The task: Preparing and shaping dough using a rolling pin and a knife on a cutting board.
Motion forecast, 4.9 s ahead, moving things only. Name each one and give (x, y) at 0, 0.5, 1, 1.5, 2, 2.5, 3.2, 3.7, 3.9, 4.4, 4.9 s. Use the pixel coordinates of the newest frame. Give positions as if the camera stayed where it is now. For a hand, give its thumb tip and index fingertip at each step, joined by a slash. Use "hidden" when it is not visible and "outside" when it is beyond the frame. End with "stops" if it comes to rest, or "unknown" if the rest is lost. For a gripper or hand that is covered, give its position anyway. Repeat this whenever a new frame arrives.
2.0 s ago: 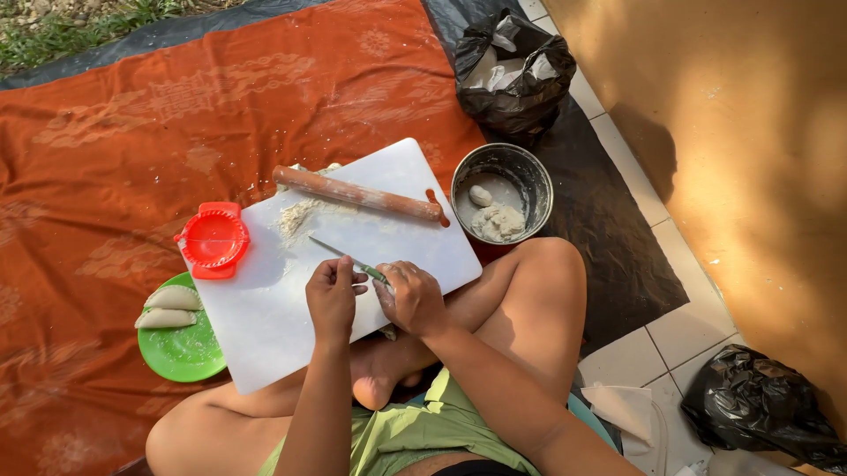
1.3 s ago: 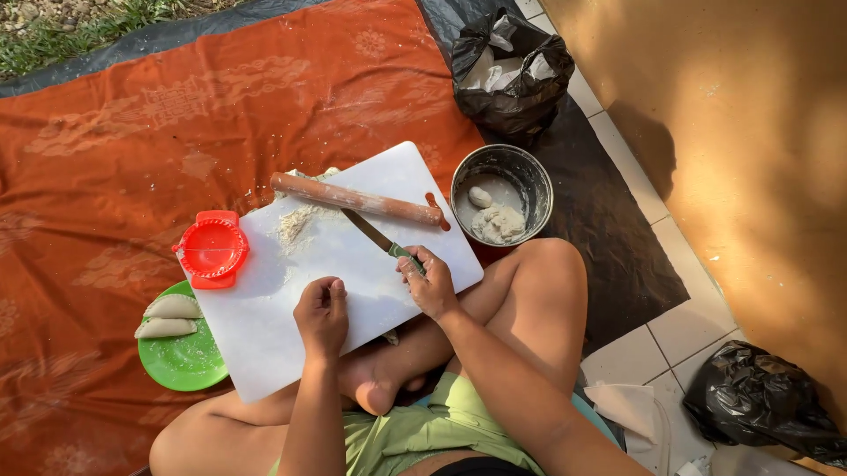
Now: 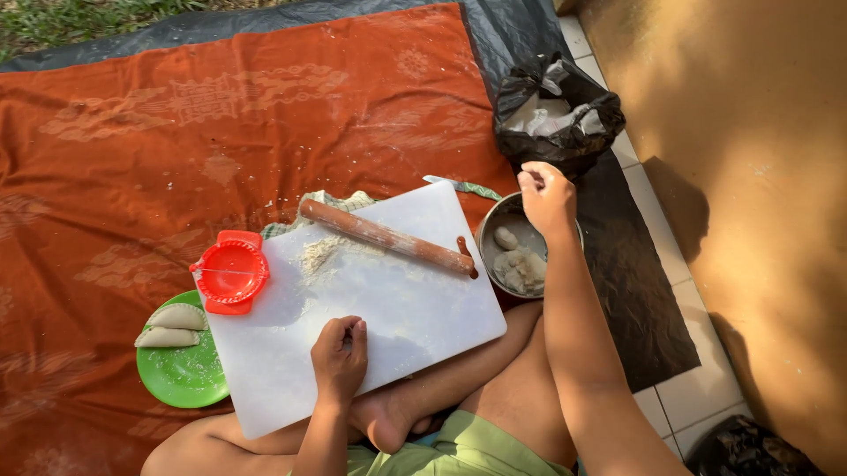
small ball of dough: (506, 238) (521, 229) (535, 220) (549, 212) (469, 306) (324, 316) (417, 322) (378, 328) (363, 331) (419, 327) (353, 341)
left hand: (362, 326)/(360, 326) (337, 317)/(344, 318) (313, 322)/(318, 322) (315, 323)/(319, 322) (345, 314)/(355, 307) (304, 290)/(333, 300) (344, 302)/(359, 276) (321, 299)/(342, 315) (333, 305)/(356, 306) (397, 326)/(390, 295) (322, 309)/(355, 311)
right hand: (526, 178)/(525, 170) (517, 220)/(513, 224) (502, 225)/(498, 210) (559, 197)/(557, 196) (470, 256)/(467, 288) (416, 297)/(376, 287) (432, 270)/(412, 312) (413, 319)/(380, 293) (392, 353)/(353, 318) (449, 279)/(427, 283) (402, 369)/(365, 325)

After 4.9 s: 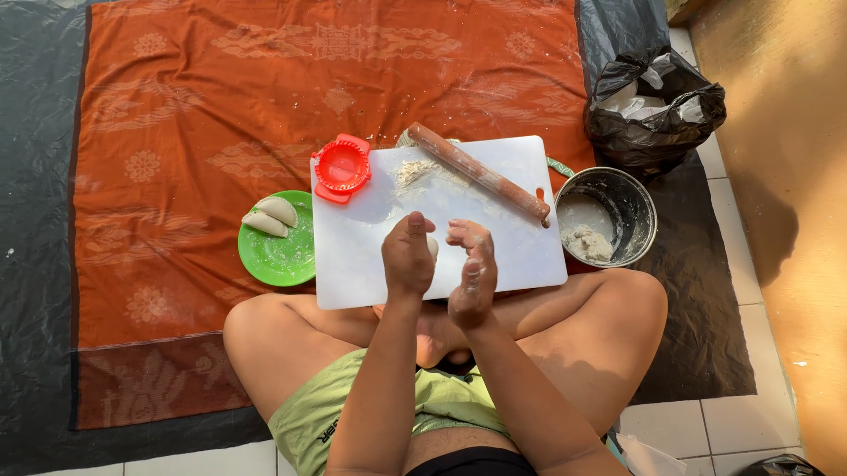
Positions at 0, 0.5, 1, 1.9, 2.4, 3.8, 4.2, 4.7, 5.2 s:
small ball of dough: (431, 247) (483, 252) (434, 256) hidden hidden (419, 251) (440, 266) (485, 261) (413, 233)
left hand: (412, 213)/(433, 230) (454, 220)/(458, 208) (418, 223)/(442, 241) (427, 215)/(433, 212) (450, 223)/(436, 210) (403, 238)/(412, 231) (433, 236)/(431, 254) (442, 255)/(445, 242) (399, 201)/(421, 231)
right hand: (477, 263)/(447, 231) (499, 219)/(495, 230) (495, 258)/(465, 227) (505, 236)/(456, 200) (462, 247)/(442, 241) (436, 260)/(426, 240) (458, 263)/(441, 245) (503, 226)/(478, 253) (511, 229)/(477, 223)

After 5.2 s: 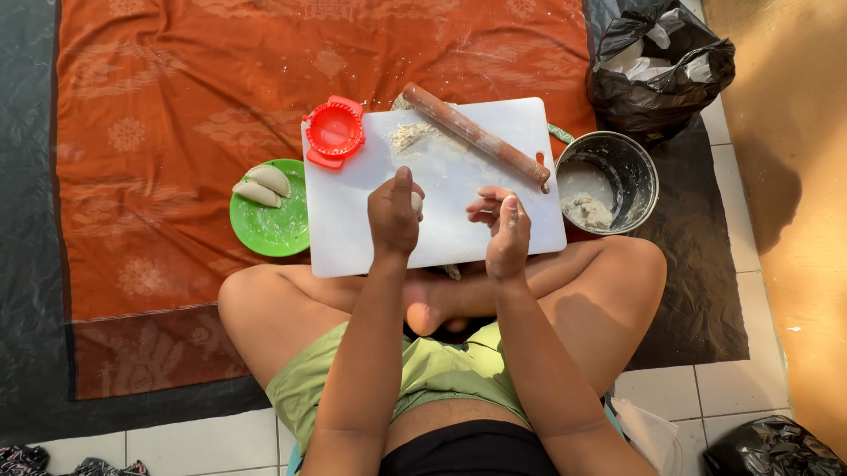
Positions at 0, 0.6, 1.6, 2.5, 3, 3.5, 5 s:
small ball of dough: (416, 202) hidden hidden hidden hidden (478, 232) (466, 231)
left hand: (400, 168)/(423, 200) (334, 198)/(369, 194) (329, 209)/(352, 206) (322, 214)/(339, 210) (324, 215)/(341, 211) (460, 225)/(456, 209) (462, 228)/(461, 208)
right hand: (517, 198)/(481, 192) (439, 242)/(435, 239) (447, 166)/(440, 156) (445, 196)/(441, 197) (451, 222)/(430, 223) (498, 186)/(486, 208) (495, 207)/(465, 212)

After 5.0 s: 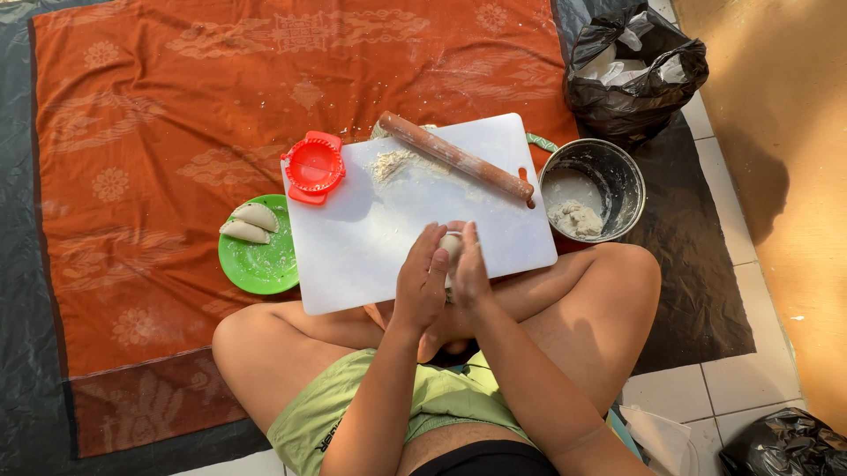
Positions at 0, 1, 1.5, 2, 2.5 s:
small ball of dough: (450, 247) (472, 263) (399, 271) (467, 268) (399, 253)
left hand: (443, 247)/(442, 225) (431, 245)/(437, 233) (382, 237)/(399, 254) (413, 238)/(434, 240) (408, 236)/(411, 236)
right hand: (477, 221)/(448, 228) (481, 224)/(472, 263) (455, 258)/(429, 247) (463, 236)/(466, 272) (467, 245)/(428, 223)

